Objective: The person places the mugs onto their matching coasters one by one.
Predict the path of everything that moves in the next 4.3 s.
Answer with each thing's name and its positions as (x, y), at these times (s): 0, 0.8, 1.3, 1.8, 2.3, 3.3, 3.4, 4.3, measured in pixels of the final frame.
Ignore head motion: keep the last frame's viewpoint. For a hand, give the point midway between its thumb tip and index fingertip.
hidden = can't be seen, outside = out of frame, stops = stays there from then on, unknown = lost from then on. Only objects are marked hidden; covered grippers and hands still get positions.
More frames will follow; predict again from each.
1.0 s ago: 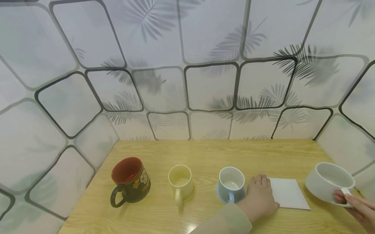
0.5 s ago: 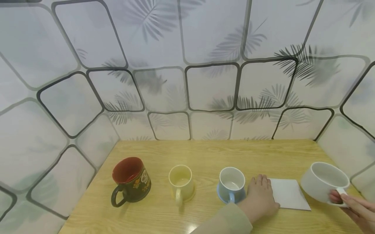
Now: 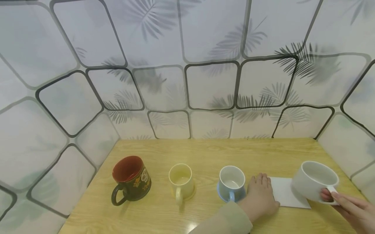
large white mug: (315, 182) (303, 182) (298, 182) (296, 182) (295, 183) (292, 185) stops
right hand: (330, 192) (316, 192) (310, 191) (306, 192) unknown

